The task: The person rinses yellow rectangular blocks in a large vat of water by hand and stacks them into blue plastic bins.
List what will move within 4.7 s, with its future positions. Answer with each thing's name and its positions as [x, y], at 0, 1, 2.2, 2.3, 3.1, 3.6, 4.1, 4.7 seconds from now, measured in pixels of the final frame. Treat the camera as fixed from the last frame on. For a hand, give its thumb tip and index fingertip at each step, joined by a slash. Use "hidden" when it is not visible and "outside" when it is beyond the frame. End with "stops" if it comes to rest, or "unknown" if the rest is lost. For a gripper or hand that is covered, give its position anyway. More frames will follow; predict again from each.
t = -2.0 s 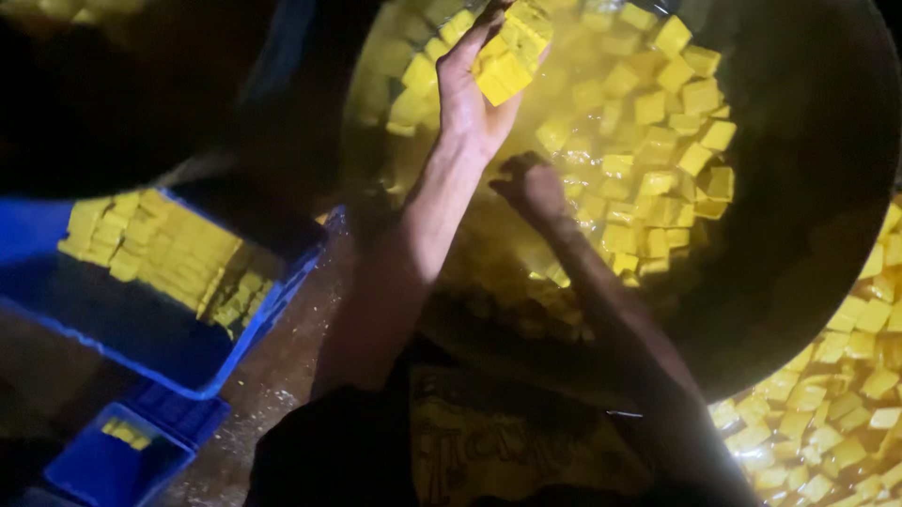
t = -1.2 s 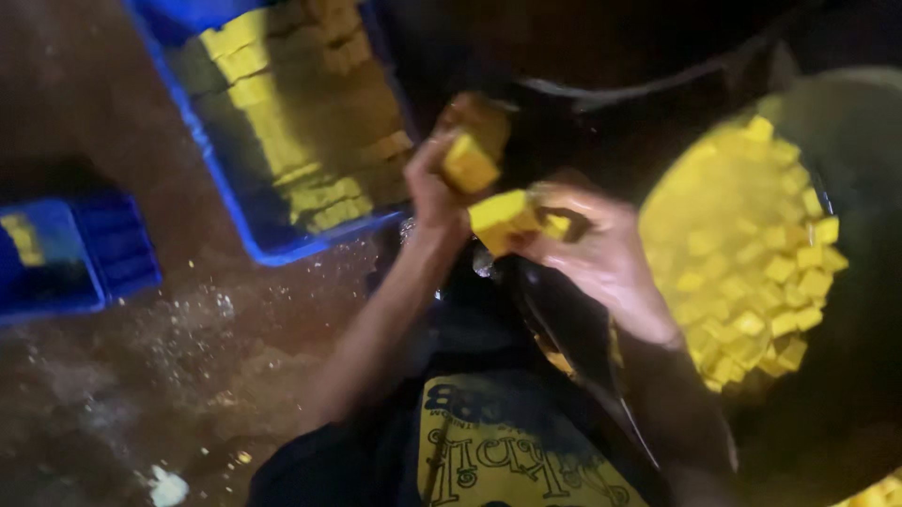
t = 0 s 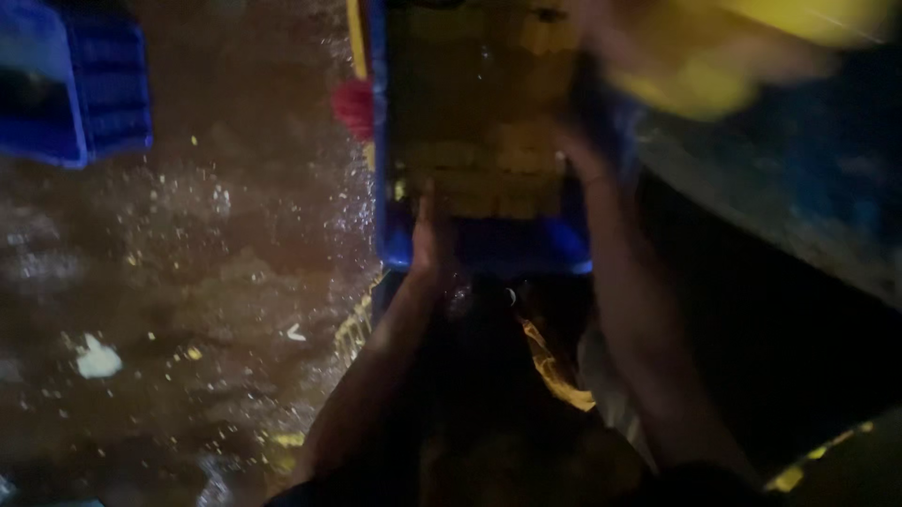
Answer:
stack of yellow tofu blocks: hidden hidden hidden hidden hidden hidden [753, 218] [817, 233]
left hand: [432, 186]/[449, 185] [845, 325]/[887, 320] [826, 316]/[860, 313] [752, 303]/[778, 303] [668, 246]/[695, 244] [704, 230]/[725, 222] [775, 204]/[769, 216] [831, 210]/[845, 216]
right hand: [546, 122]/[554, 111] [696, 266]/[703, 251] [776, 390]/[791, 368] [716, 336]/[720, 318] [759, 268]/[762, 269] [786, 254]/[787, 258] [834, 279]/[841, 268] [857, 306]/[887, 293]

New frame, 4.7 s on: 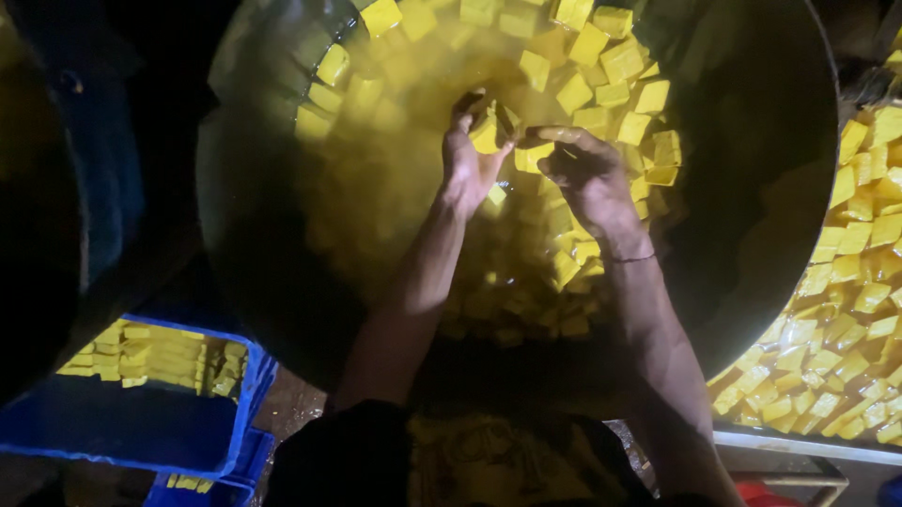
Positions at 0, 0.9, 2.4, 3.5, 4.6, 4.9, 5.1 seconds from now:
stack of yellow tofu blocks: [492, 128] [470, 133] [463, 87] [247, 405] hidden hidden hidden
left hand: [467, 111]/[481, 95] [447, 121]/[468, 104] [422, 66]/[449, 43] [227, 385]/[240, 355] [272, 356]/[272, 351] [199, 396]/[152, 392] [430, 306]/[420, 286]
right hand: [554, 165]/[545, 132] [515, 215]/[513, 205] [500, 176]/[500, 153] [240, 449]/[188, 383] [243, 374]/[248, 347] [330, 426]/[303, 400] [515, 341]/[518, 311]

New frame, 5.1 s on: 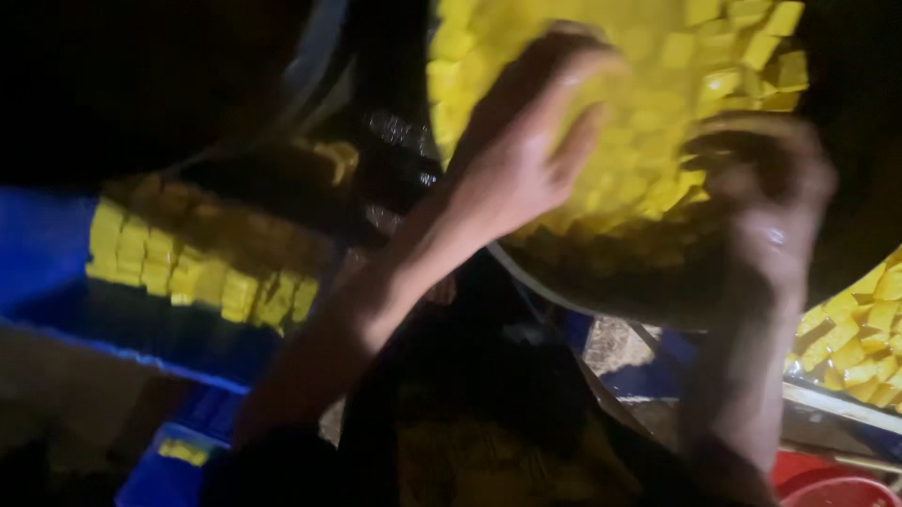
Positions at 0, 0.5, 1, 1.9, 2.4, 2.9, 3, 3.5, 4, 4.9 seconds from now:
stack of yellow tofu blocks: hidden hidden hidden outside outside outside outside outside [338, 98] [341, 154]
small handful of yellow tofu blocks: hidden hidden hidden hidden hidden hidden [539, 21] [503, 14] [348, 85] hidden
left hand: [577, 136]/[588, 97] [552, 175]/[562, 163] [560, 133]/[560, 122] outside outside unknown
right hand: [691, 168]/[694, 137] [536, 191]/[532, 182] [628, 83]/[640, 65] outside [570, 49]/[563, 20] [570, 43]/[548, 27] [546, 27]/[537, 17] outside/[503, 4] [356, 119]/[329, 88] [309, 140]/[307, 119]

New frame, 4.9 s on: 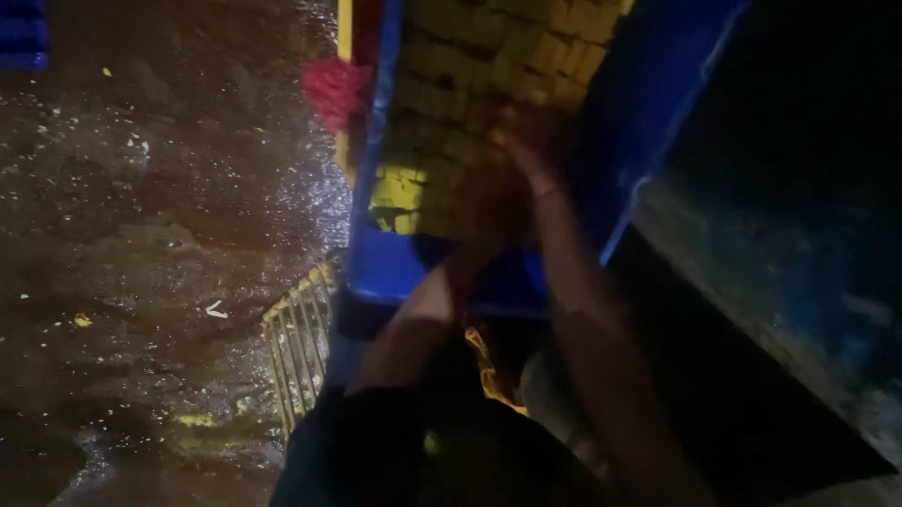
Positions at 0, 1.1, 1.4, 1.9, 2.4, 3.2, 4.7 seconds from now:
stack of yellow tofu blocks: hidden hidden hidden hidden hidden [725, 314] outside
left hand: [537, 187]/[539, 178] [734, 356]/[766, 348] [637, 310]/[652, 307] [638, 303]/[657, 301] [635, 307]/[652, 309] [721, 288]/[730, 291] outside
right hand: [492, 131]/[506, 112] [766, 454]/[765, 424] [574, 288]/[593, 279] [613, 314]/[628, 307] [693, 275]/[701, 281] [729, 337]/[755, 339] [729, 300]/[740, 272]

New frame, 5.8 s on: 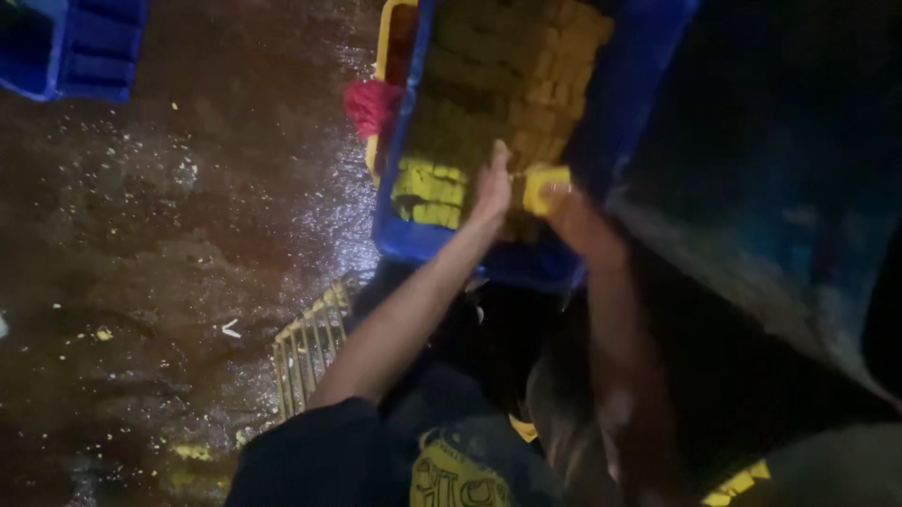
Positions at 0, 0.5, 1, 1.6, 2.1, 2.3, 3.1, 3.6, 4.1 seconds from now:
stack of yellow tofu blocks: hidden hidden hidden hidden hidden hidden [724, 381] [719, 410] [741, 329]
left hand: [500, 143]/[511, 149] [469, 154]/[460, 152] [461, 116]/[445, 100] [674, 463]/[694, 460] [561, 371]/[571, 371] [589, 356]/[600, 354] [727, 392]/[738, 378] [718, 369]/[721, 377] [759, 313]/[761, 319]
right hand: [542, 192]/[536, 176] [435, 124]/[455, 120] [549, 246]/[556, 227] [696, 505]/[702, 489] [568, 386]/[572, 375] [601, 401]/[605, 390] [740, 463]/[750, 433] [755, 439]/[754, 426] [617, 381]/[624, 376]

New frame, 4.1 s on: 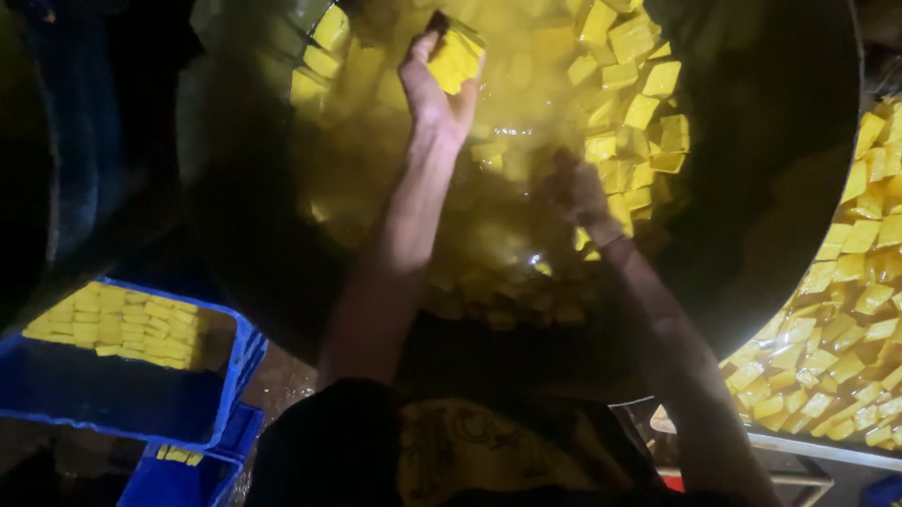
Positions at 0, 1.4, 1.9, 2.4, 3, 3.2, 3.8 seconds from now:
stack of yellow tofu blocks: [455, 56] [488, 72] [221, 171] [209, 336] [290, 293] hidden hidden
small handful of yellow tofu blocks: hidden hidden [502, 164] [228, 414] hidden hidden hidden
left hand: [429, 37]/[442, 30] [455, 53]/[479, 22] [172, 178]/[175, 123] [194, 344]/[171, 313] [268, 292]/[294, 276] [324, 274]/[333, 271] [403, 177]/[387, 152]
right hand: [547, 184]/[546, 172] [535, 124]/[536, 104] [510, 185]/[494, 153] [242, 417]/[201, 391] [263, 324]/[273, 306] [278, 323]/[284, 301] [459, 242]/[453, 202]

